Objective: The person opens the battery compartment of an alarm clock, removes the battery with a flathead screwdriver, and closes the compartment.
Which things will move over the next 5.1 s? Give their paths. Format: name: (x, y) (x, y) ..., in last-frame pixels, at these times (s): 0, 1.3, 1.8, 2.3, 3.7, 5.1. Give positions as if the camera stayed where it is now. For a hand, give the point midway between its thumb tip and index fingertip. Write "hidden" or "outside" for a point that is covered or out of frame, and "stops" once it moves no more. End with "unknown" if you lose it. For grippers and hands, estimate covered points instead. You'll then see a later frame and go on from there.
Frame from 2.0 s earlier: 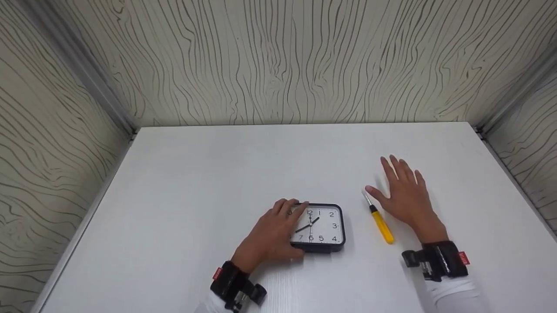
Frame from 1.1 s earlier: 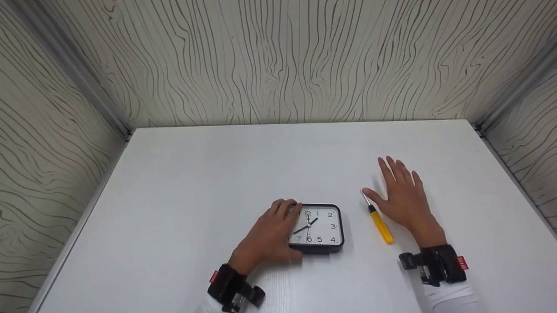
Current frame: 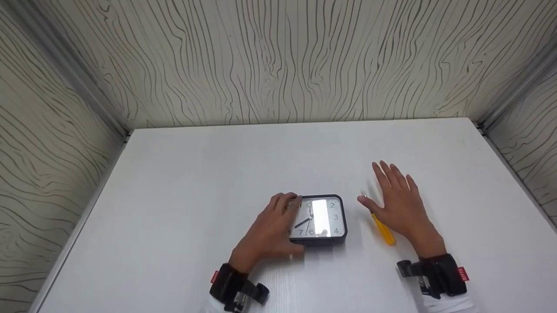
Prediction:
black rectangular alarm clock: (315, 219) (316, 211) (317, 210) (317, 208) (322, 208) (326, 207)
left hand: (309, 228) (309, 220) (309, 218) (309, 218) (313, 219) (315, 218)
right hand: (372, 188) (363, 195) (359, 197) (353, 205) (347, 216) (348, 215)

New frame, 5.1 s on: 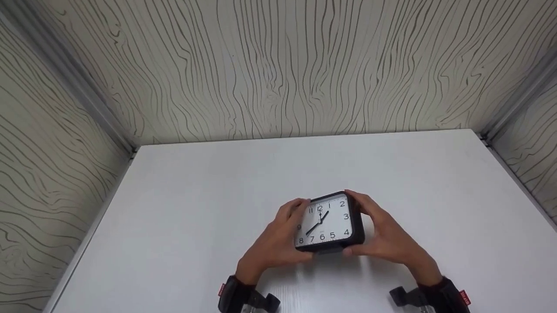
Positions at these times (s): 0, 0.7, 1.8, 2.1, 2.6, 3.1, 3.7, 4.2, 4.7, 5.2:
left hand: (318, 232) (319, 234) (330, 236) (330, 237) (332, 240) (333, 241) (331, 238) (327, 234) (323, 233) (320, 232)
right hand: (351, 229) (351, 230) (348, 234) (345, 236) (343, 238) (340, 235) (348, 232) (346, 240) (345, 241) (342, 240)

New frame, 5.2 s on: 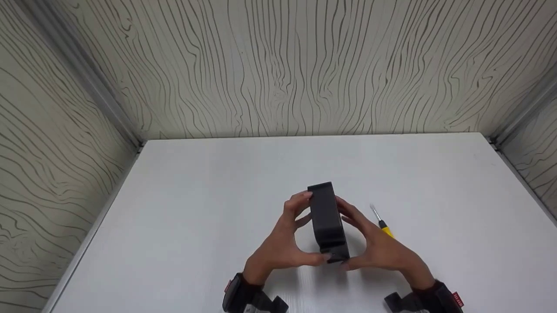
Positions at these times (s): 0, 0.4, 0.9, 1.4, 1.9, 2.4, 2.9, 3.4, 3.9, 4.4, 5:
small black battery cover: hidden hidden hidden (342, 228) (340, 227) (334, 229) (329, 231) (327, 232) (327, 233) (328, 235) (326, 238)
left hand: (325, 231) (325, 231) (322, 228) (318, 226) (308, 219) (307, 221) (310, 227) (308, 226) (305, 227) (306, 230) (304, 233)
right hand: (346, 240) (346, 238) (349, 234) (352, 230) (353, 228) (350, 229) (350, 232) (350, 233) (350, 233) (350, 233) (348, 236)

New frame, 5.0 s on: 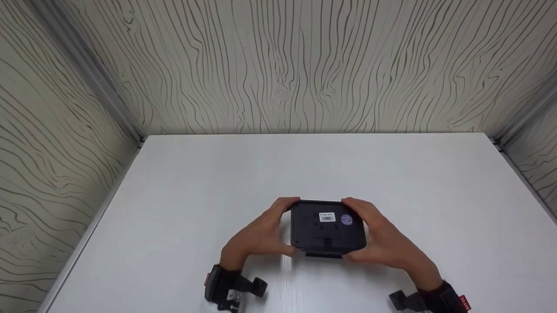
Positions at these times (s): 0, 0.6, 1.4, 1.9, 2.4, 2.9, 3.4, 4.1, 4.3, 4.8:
left hand: (305, 231) (304, 235) (305, 239) (305, 239) (308, 240) (320, 241) stops
right hand: (349, 235) (347, 239) (346, 243) (343, 245) (338, 241) (333, 249) (331, 255) stops

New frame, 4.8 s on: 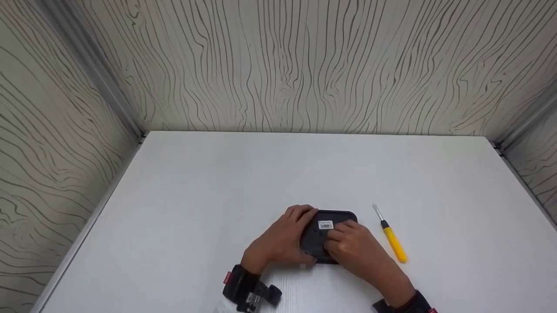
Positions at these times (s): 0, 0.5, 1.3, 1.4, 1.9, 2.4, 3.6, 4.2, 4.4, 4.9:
small black battery cover: (325, 242) (323, 239) (323, 239) (323, 239) (341, 229) (378, 216) (408, 224) (408, 224) (408, 224) hidden
right hand: (333, 253) (333, 252) (335, 253) (335, 253) (355, 242) (388, 232) (416, 238) (411, 239) (404, 240) (396, 244)

